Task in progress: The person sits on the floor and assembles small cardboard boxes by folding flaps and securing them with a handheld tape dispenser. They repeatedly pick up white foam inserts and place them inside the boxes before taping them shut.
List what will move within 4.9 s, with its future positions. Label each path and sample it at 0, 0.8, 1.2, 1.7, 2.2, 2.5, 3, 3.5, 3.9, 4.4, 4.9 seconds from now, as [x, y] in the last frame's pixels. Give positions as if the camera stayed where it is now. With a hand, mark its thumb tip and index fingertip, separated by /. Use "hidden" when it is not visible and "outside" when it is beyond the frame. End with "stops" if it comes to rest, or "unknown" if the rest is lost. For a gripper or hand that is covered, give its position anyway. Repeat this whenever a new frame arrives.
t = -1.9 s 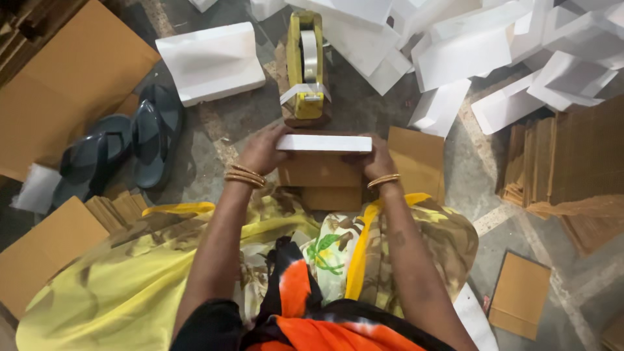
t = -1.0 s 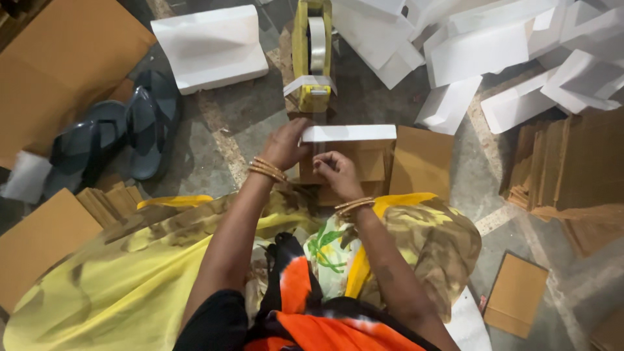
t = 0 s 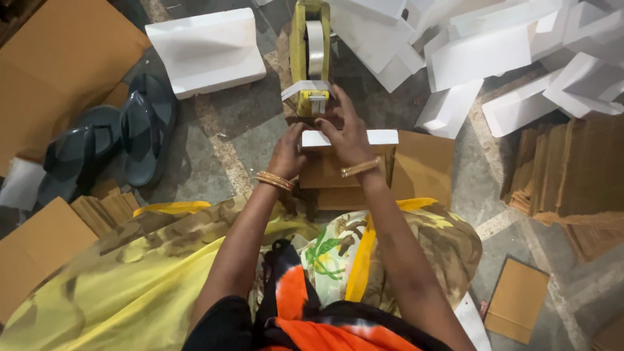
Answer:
white foam corner insert with taped cardboard: [349, 150] [345, 160] [346, 164] [347, 162] [354, 122] [319, 144] [314, 145] [314, 145] [309, 145] [304, 142] [304, 143]
left hand: [306, 151]/[310, 129] [313, 163]/[304, 143] [319, 169]/[319, 144] [314, 165]/[307, 145] [331, 143]/[315, 109] [305, 145]/[312, 121] [314, 141]/[318, 121] [310, 131]/[312, 118] [305, 126]/[307, 119] [297, 133]/[302, 118] [296, 137]/[305, 116]
right hand: [320, 123]/[336, 87] [311, 132]/[319, 110] [313, 134]/[312, 124] [307, 136]/[310, 126] [368, 138]/[382, 123] [351, 166]/[357, 150] [348, 178]/[372, 156] [349, 154]/[358, 128] [318, 75]/[317, 81] [331, 142]/[328, 139] [337, 138]/[345, 134]

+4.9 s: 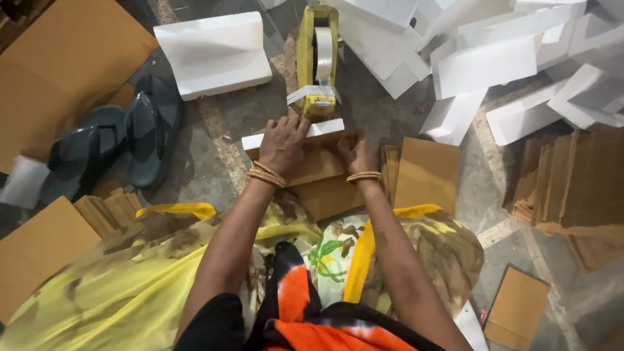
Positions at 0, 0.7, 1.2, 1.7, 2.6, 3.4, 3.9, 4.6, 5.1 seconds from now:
white foam corner insert with taped cardboard: [304, 147] [300, 156] [298, 159] [298, 161] [300, 160] [323, 152] [327, 154] [350, 145] [350, 145]
left hand: [296, 141]/[306, 121] [304, 150]/[306, 136] [302, 152]/[307, 142] [302, 153]/[308, 143] [311, 161]/[316, 154] [289, 150]/[288, 131] [288, 154]/[291, 134] [312, 146]/[317, 125] [319, 148]/[309, 128]
right hand: [337, 144]/[346, 139] [331, 131]/[343, 96] [336, 129]/[334, 115] [336, 143]/[330, 124] [338, 149]/[344, 138] [359, 156]/[353, 135] [321, 81]/[322, 91] [320, 152]/[318, 152] [326, 158]/[332, 153]

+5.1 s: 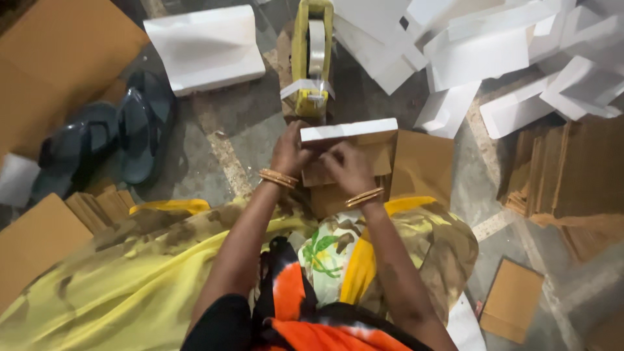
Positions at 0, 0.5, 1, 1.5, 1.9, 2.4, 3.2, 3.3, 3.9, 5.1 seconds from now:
white foam corner insert with taped cardboard: [348, 144] [353, 151] [350, 164] [347, 168] [345, 169] [339, 171] hidden hidden hidden hidden
white L-shaped foam insert: [205, 50] [205, 50] [205, 50] [205, 50] [205, 50] [205, 50] [205, 50] [205, 50] [233, 51] [350, 181]
left hand: [316, 148]/[306, 128] [316, 154]/[309, 128] [316, 164]/[307, 148] [319, 173]/[316, 145] [317, 174]/[315, 152] [310, 173]/[309, 153] [183, 84]/[173, 74] [211, 87]/[194, 69] [217, 76]/[209, 53] [330, 173]/[328, 155]
right hand: [323, 158]/[330, 153] [322, 118]/[326, 85] [317, 136]/[321, 113] [316, 145]/[311, 132] [316, 138]/[310, 130] [378, 145]/[379, 137] [404, 164]/[440, 151] [402, 167]/[441, 155] [406, 176]/[448, 167] [381, 148]/[392, 122]

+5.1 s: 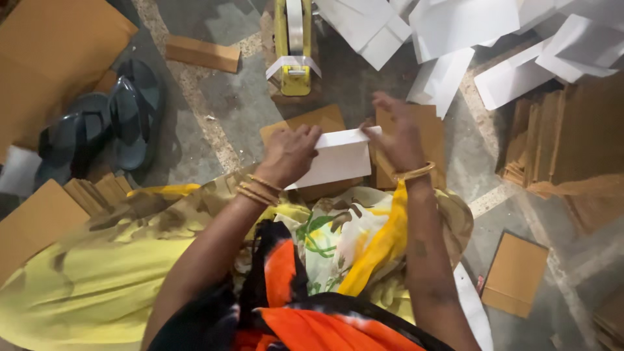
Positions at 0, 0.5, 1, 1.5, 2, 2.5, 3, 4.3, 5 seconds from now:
white L-shaped foam insert: [330, 156] [319, 167] [312, 172] [319, 169] [324, 126] [323, 137] [331, 136] [334, 127] [334, 129]
brown creased cardboard sheet: [413, 144] [413, 144] [413, 144] [413, 144] [413, 144] [413, 144] [413, 144] [403, 136] [403, 132]
brown creased cardboard sheet: [312, 125] [314, 133] [313, 136] [315, 130] [320, 107] [317, 115] [315, 109] stops
left hand: [316, 154]/[314, 135] [281, 136]/[279, 120] [279, 129]/[276, 117] [311, 146]/[303, 141] [298, 124]/[311, 106] [302, 138]/[311, 120] [308, 143]/[302, 117] [316, 137]/[309, 119] [315, 137]/[306, 118]
right hand: [368, 127]/[378, 100] [355, 171]/[345, 154] [335, 169]/[323, 149] [338, 164]/[323, 145] [331, 132]/[339, 108] [333, 144]/[338, 126] [339, 131]/[345, 115] [373, 153]/[405, 133] [358, 148]/[390, 133]

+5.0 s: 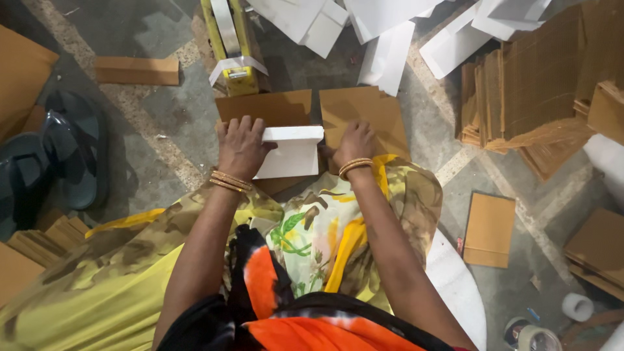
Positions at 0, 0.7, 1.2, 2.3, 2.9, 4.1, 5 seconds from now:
white L-shaped foam insert: [281, 150] [281, 148] [279, 137] [267, 137] [265, 143] [232, 136] [226, 128]
brown creased cardboard sheet: [363, 125] [361, 107] [270, 169] [275, 162] [274, 167] [244, 161] [242, 156]
brown creased cardboard sheet: [270, 113] [270, 113] [270, 113] [246, 117] [240, 119] [137, 147] [137, 147]
left hand: [275, 146]/[261, 128] [269, 143]/[259, 129] [264, 138]/[259, 133] [244, 152]/[240, 135] [247, 155]/[245, 139] [231, 142]/[227, 130] [227, 142]/[222, 125]
right hand: [323, 146]/[352, 125] [360, 148]/[365, 129] [289, 190]/[270, 167] [301, 99]/[294, 93] [283, 100]/[282, 90] [244, 61]/[242, 63] [271, 131]/[285, 127]

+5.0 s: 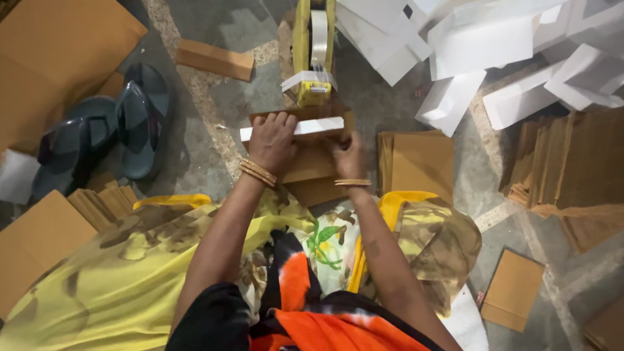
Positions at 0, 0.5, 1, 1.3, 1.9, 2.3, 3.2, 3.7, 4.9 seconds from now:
white L-shaped foam insert: [296, 128] [297, 131] [302, 140] [309, 152] [307, 147] [320, 144] [335, 140] [353, 134] [353, 157]
brown creased cardboard sheet: [302, 156] [304, 158] [304, 165] [312, 173] [315, 172] [319, 170] [327, 164] [351, 161] [345, 182]
left hand: [293, 140]/[293, 124] [288, 138]/[294, 125] [296, 139]/[301, 129] [301, 152]/[307, 140] [300, 147]/[307, 136] [295, 149]/[294, 132] [295, 145]/[303, 130] [308, 146]/[315, 128] [316, 170]/[314, 149]
right hand: [329, 140]/[342, 140] [349, 120]/[357, 93] [328, 120]/[332, 96] [332, 145]/[349, 104] [330, 163]/[336, 143] [350, 143]/[350, 138] [327, 112]/[325, 115] [320, 157]/[319, 153] [317, 130]/[334, 96]

